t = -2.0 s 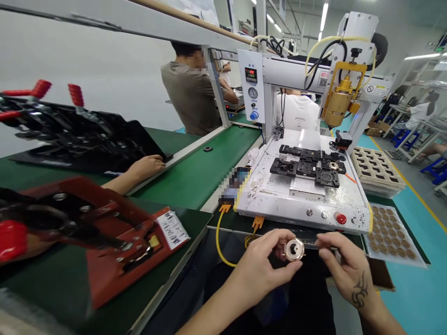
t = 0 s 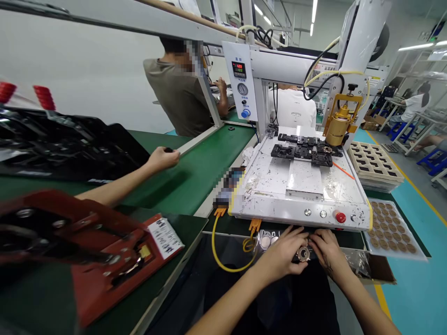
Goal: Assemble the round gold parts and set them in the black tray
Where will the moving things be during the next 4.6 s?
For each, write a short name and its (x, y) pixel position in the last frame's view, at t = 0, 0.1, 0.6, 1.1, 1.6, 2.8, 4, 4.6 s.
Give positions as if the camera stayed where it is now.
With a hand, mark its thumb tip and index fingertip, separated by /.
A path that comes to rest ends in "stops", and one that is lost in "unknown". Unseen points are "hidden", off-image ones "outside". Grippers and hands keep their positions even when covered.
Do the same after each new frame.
round gold watch case: (303, 253) (307, 259) (303, 260) (302, 251) (296, 252) (281, 262) (280, 270) (277, 269)
small brown round disc: hidden hidden hidden hidden hidden (305, 259) (282, 272) (279, 268)
left hand: (303, 266)/(309, 251) (306, 270)/(312, 253) (301, 275)/(312, 255) (300, 265)/(307, 248) (295, 262)/(299, 250) (280, 261)/(287, 248) (276, 273)/(287, 254) (279, 276)/(282, 248)
right hand: (313, 242)/(308, 238) (313, 242)/(308, 237) (316, 248)/(308, 242) (320, 269)/(313, 272) (322, 245)/(319, 246) (306, 253)/(310, 260) (286, 264)/(293, 274) (283, 270)/(279, 268)

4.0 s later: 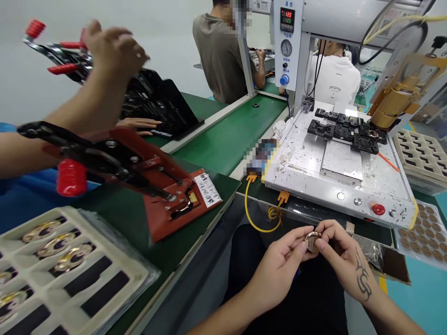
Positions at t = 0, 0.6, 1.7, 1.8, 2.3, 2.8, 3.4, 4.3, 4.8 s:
round gold watch case: (313, 242) (308, 240) (301, 239) (297, 242) (273, 230) (224, 196) (193, 194) (172, 214) (172, 214)
round gold watch case: (182, 209) (182, 209) (182, 209) (182, 209) (182, 209) (182, 209) (178, 204) outside outside
small brown round disc: (313, 245) (308, 240) (301, 238) (298, 242) (275, 228) (226, 195) hidden hidden hidden
red-handled toggle press lever: (71, 178) (71, 178) (71, 178) (71, 178) (5, 129) outside (62, 98) (62, 98) (18, 178)
left hand: (311, 244)/(318, 229) (309, 247)/(312, 223) (302, 243)/(301, 244) (299, 244)/(299, 244) (106, 185)/(126, 201) outside (189, 197)/(189, 194) outside outside
right hand: (318, 238)/(322, 249) (313, 243)/(309, 240) (302, 245)/(301, 227) (299, 253)/(292, 230) (279, 237)/(270, 224) (226, 205)/(224, 193) (190, 199)/(196, 192) (147, 176)/(175, 184) outside

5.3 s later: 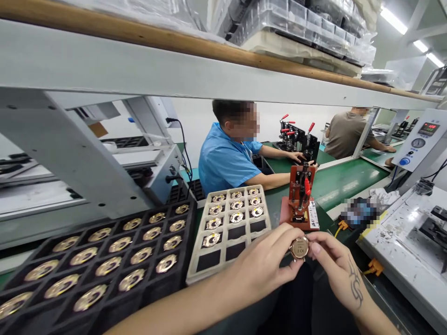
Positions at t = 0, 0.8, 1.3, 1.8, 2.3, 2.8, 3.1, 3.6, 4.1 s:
round gold watch case: (300, 248) (313, 263) (318, 262) (330, 259) (332, 261) (331, 263) stops
left hand: (296, 255)/(305, 246) (314, 282)/(319, 257) (318, 262)/(321, 261) (334, 262)/(326, 269) (336, 261)/(326, 266) (332, 265)/(324, 269) (329, 269)/(323, 273) stops
right hand: (312, 244)/(305, 240) (324, 259)/(316, 257) (321, 266)/(318, 258) (334, 263)/(327, 256) (336, 262)/(328, 257) (336, 263)/(328, 254) (335, 265)/(328, 259) stops

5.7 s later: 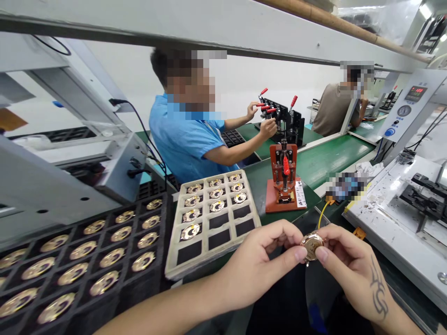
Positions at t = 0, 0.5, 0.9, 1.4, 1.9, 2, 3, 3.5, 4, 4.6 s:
round gold watch case: (312, 247) (312, 247) (311, 248) (312, 249) (312, 249) (312, 249) (314, 250) (318, 255) (335, 256) (367, 262)
left hand: (309, 249)/(304, 252) (310, 250)/(304, 254) (311, 249)/(304, 253) (311, 248)/(305, 253) (310, 248)/(304, 253) (310, 248)/(305, 253) (311, 251)/(306, 254) (318, 257)/(310, 259) (333, 257)/(325, 260) (372, 264)/(356, 265)
right hand: (316, 248)/(310, 244) (314, 249)/(310, 245) (314, 249)/(308, 247) (315, 252)/(308, 248) (315, 254)/(310, 249) (314, 253)/(310, 248) (316, 256)/(311, 250) (324, 257)/(316, 249) (341, 261)/(335, 250) (373, 267)/(364, 257)

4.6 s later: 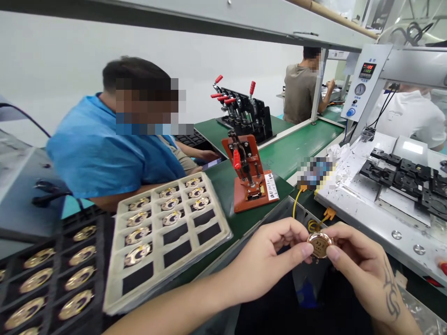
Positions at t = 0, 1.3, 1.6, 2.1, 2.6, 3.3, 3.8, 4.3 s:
round gold watch case: (319, 245) (318, 245) (319, 245) (318, 246) (318, 246) (318, 246) (322, 247) (334, 256)
left hand: (320, 247)/(310, 250) (317, 248)/(310, 251) (317, 248)/(309, 251) (315, 247)/(308, 249) (315, 250)/(308, 251) (315, 248)/(308, 250) (320, 250)/(312, 251) (335, 255)/(326, 260)
right hand: (325, 248)/(319, 240) (325, 244)/(318, 237) (324, 245)/(317, 238) (323, 249)/(318, 240) (323, 249)/(316, 242) (324, 251)/(317, 242) (328, 249)/(321, 242) (340, 258)/(334, 251)

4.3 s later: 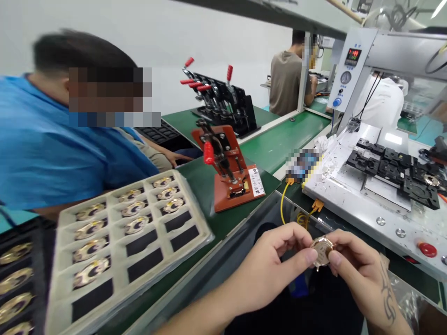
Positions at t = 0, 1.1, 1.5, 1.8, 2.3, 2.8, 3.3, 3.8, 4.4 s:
round gold watch case: (321, 251) (326, 264) (325, 265) (325, 266) (327, 267) (355, 243) (384, 242) stops
left hand: (322, 252)/(313, 257) (324, 262)/(318, 271) (321, 266)/(316, 273) (321, 267)/(316, 273) (322, 268)/(317, 273) (347, 245)/(340, 247) (377, 248)/(368, 248) (374, 247)/(364, 246) (378, 248)/(370, 248)
right hand: (328, 253)/(322, 245) (331, 264)/(324, 261) (329, 267)/(322, 261) (329, 269)/(323, 264) (332, 268)/(326, 261) (361, 249)/(358, 235) (393, 250)/(380, 233) (396, 251)/(381, 236) (398, 252)/(382, 237)

